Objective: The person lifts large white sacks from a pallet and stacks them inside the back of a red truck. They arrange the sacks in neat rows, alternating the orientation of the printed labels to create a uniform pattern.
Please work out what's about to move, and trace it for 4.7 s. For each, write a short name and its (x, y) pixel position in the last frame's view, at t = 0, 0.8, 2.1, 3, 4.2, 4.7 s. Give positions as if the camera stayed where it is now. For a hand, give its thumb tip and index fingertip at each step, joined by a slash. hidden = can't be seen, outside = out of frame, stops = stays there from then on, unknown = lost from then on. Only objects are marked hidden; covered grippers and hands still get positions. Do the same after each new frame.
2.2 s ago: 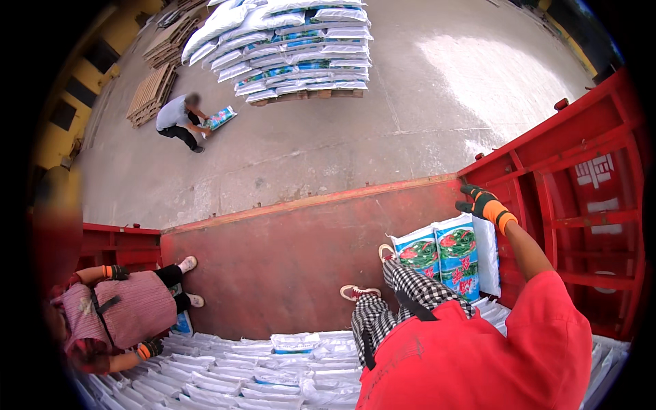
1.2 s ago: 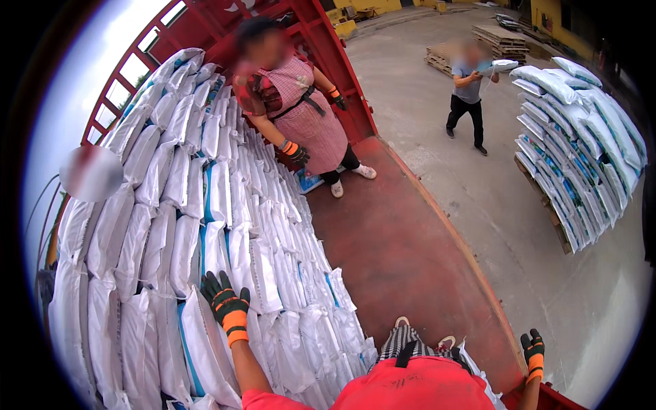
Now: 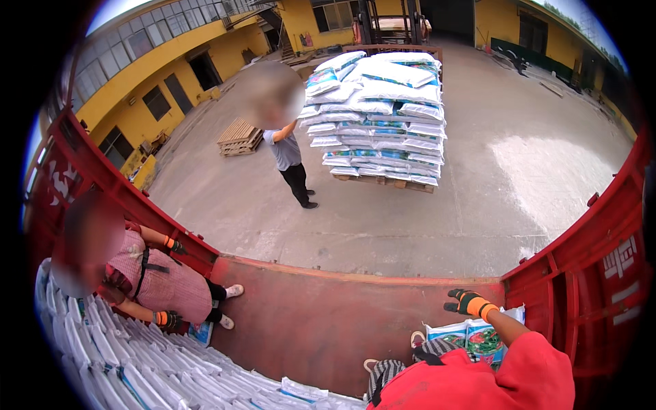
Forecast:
right hand: (445, 308)/(450, 294) (443, 298)/(445, 284) (434, 314)/(436, 303) (469, 323)/(475, 318) stops

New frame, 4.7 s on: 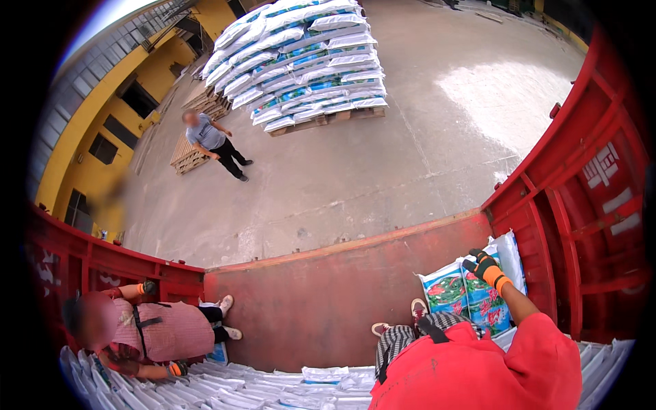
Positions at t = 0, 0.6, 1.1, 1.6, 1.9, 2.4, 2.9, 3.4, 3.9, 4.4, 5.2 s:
left hand: outside outside outside (299, 392)/(281, 393) (357, 397)/(352, 397) (349, 389)/(355, 390) (336, 388)/(341, 388) (327, 381)/(330, 379) (286, 362)/(280, 357) (186, 256)/(169, 247) (175, 98)/(162, 86)
right hand: (464, 264)/(472, 252) (465, 282)/(473, 275) (464, 264)/(473, 257) (471, 252)/(472, 248) (471, 248)/(471, 243) (465, 251)/(464, 243) (478, 264)/(481, 256) (461, 251)/(465, 241) (454, 202)/(462, 180) (360, 82)/(370, 52) (331, 39)/(345, 12)

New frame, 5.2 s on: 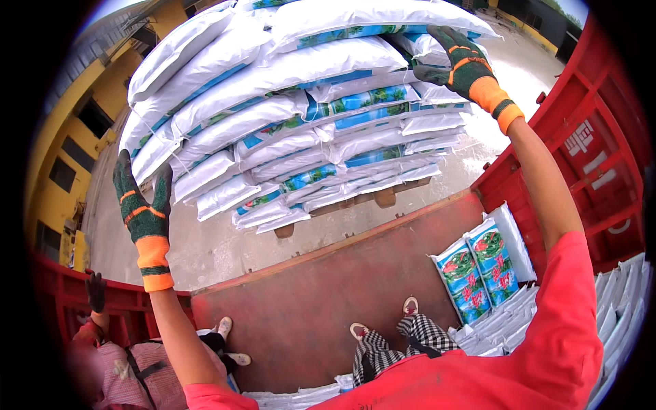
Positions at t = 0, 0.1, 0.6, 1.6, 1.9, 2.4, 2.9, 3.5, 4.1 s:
blue printed seaweed sack: (179, 53) (179, 53) (179, 53) (178, 56) (170, 101) (243, 163) (498, 274) (440, 329) (469, 274)
left hand: (166, 179)/(132, 160) (165, 145)/(134, 125) (158, 120)/(132, 94) (145, 116)/(138, 94) (133, 166)/(119, 147) (228, 280)/(225, 254) (448, 317)/(438, 259) (449, 313)/(439, 301) (461, 243)/(465, 223)
right hand: (425, 79)/(435, 40) (413, 68)/(425, 25) (378, 54)/(381, 8) (191, 37)/(222, 21) (190, 113)/(228, 95) (353, 173)/(345, 151) (510, 318)/(497, 303) (438, 353)/(429, 346) (459, 295)/(446, 290)

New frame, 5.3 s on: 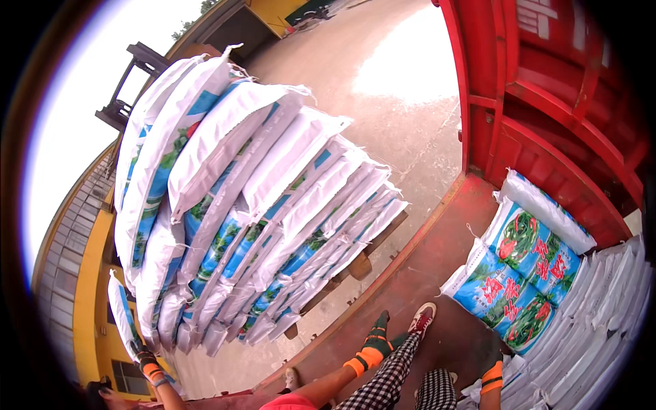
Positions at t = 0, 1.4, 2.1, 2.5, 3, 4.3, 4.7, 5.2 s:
white woven sack: (144, 123) (209, 126) (219, 162) (215, 178) (223, 177) (424, 407) (388, 389) (457, 334)
white woven sack: (176, 143) (187, 196) (214, 218) (221, 219) (176, 263) (447, 316) (433, 354) (449, 340)
left hand: (405, 336)/(385, 312) (154, 264)/(132, 256) (161, 211)/(186, 181) (194, 212)/(193, 200) (140, 260)/(165, 227) (408, 375)/(422, 365) (420, 381)/(429, 365) (433, 296)/(432, 275)
right hand: (495, 333)/(484, 329) (209, 71)/(180, 53) (163, 92)/(179, 80) (144, 111)/(162, 101) (146, 124)/(168, 112) outside outside/(387, 396) (439, 369)/(430, 364)

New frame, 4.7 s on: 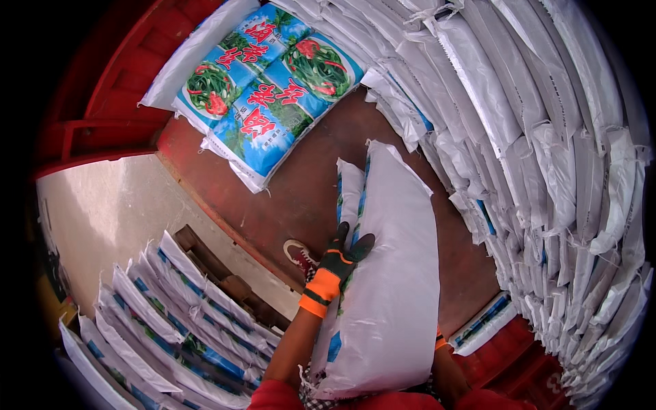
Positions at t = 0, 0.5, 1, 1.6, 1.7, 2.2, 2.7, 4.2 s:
white woven sack: (387, 272) (329, 167) (359, 190) (381, 198) (380, 201) stops
white woven sack: (346, 205) (339, 177) (334, 157) stops
left hand: (365, 242)/(347, 223) (266, 206)/(245, 205) (312, 257)/(317, 261) (337, 244)/(334, 246) (330, 242)/(325, 241) (309, 210)/(300, 210) (278, 367)/(241, 373) unknown
right hand: (422, 276)/(400, 271) (371, 194)/(369, 202) (389, 194)/(395, 198) (409, 208)/(409, 208) (412, 205)/(411, 215) (381, 242)/(386, 235) (357, 196)/(355, 196) unknown

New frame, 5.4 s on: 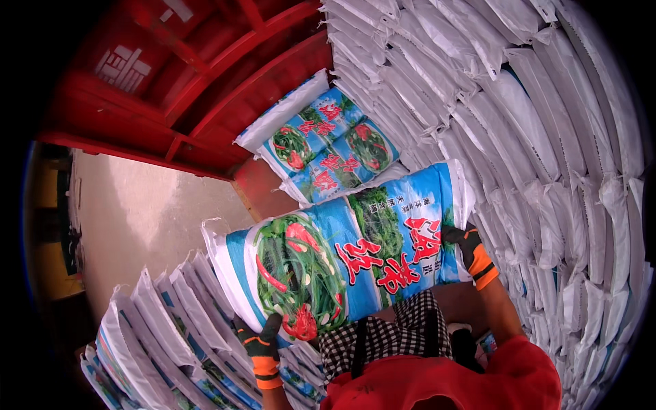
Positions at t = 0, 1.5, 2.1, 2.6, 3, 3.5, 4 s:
blue printed seaweed sack: (348, 251) (315, 125) stops
blue printed seaweed sack: hidden (131, 406) (135, 366) (326, 250) (388, 215) (381, 215) (368, 213)
left hand: (275, 315)/(239, 304) outside (138, 376)/(134, 367) (270, 297)/(270, 276) (343, 216)/(328, 203) (349, 249)/(349, 252) (329, 272)/(305, 264)
right hand: (446, 236)/(440, 227) (230, 287)/(207, 256) (153, 365)/(169, 349) (363, 321)/(355, 313) (381, 260)/(381, 261) (393, 231)/(396, 231) (376, 239)/(381, 229)

